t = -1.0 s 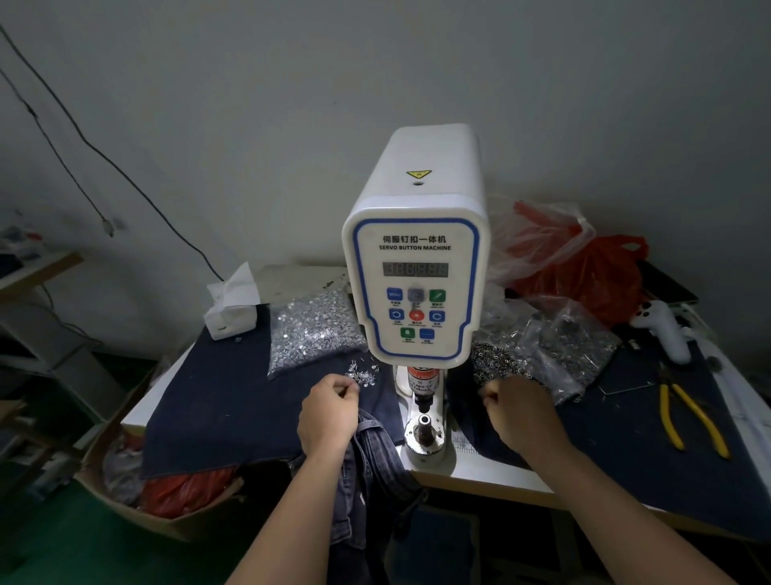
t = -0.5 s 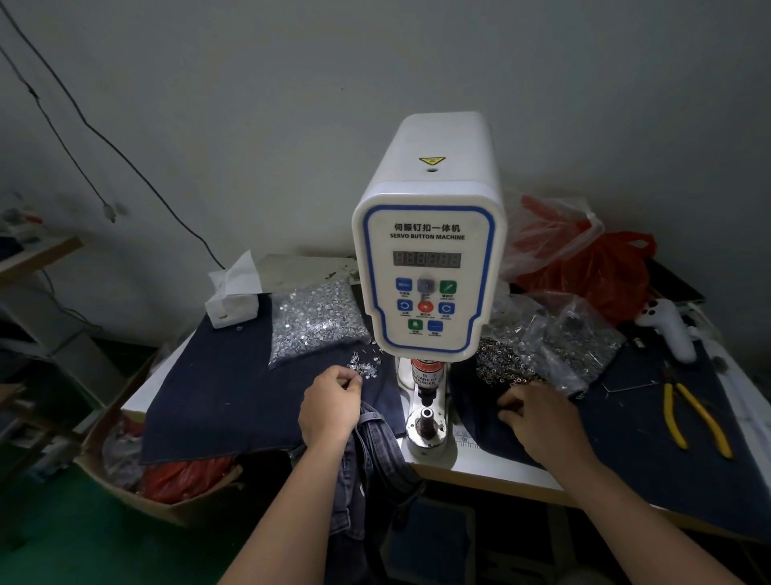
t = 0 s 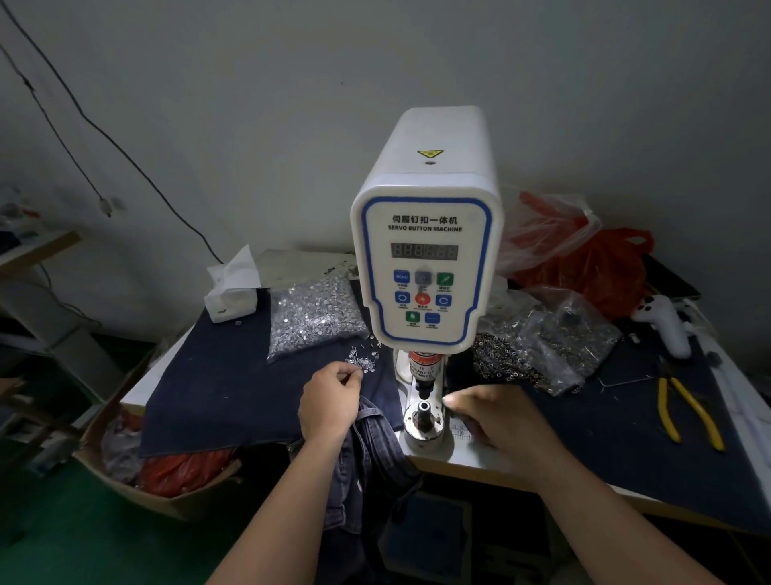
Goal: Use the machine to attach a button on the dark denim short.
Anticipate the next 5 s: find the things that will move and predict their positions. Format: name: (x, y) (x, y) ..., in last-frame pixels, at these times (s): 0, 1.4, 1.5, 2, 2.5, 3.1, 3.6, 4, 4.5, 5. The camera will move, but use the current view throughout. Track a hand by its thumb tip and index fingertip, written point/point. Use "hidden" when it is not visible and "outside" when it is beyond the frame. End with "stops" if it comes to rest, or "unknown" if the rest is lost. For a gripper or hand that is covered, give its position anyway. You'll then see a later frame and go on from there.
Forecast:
dark denim shorts: (367, 478) (367, 478) (367, 478) (410, 519) (432, 504) (417, 501) (423, 487) (438, 470) (434, 473) (438, 481)
small silver rivet: (346, 378) (419, 399) hidden hidden hidden hidden hidden hidden hidden hidden
small dark metal button: (445, 400) (426, 407) (425, 407) (425, 407) (425, 407) hidden hidden hidden hidden hidden
left hand: (357, 367)/(362, 372) (423, 398)/(419, 400) (411, 393)/(413, 399) (415, 466)/(395, 487) (404, 414)/(420, 421) (412, 401)/(427, 414) (414, 398)/(421, 409) (419, 383)/(421, 401) (399, 399)/(410, 409) (398, 389)/(385, 415)
right hand: (447, 403)/(462, 422) (484, 416)/(468, 419) (472, 411)/(461, 418) (438, 419)/(430, 441) (463, 431)/(463, 446) (418, 469)/(437, 435) (463, 418)/(458, 436) (449, 374)/(456, 410) (449, 380)/(468, 413) (451, 389)/(467, 413)

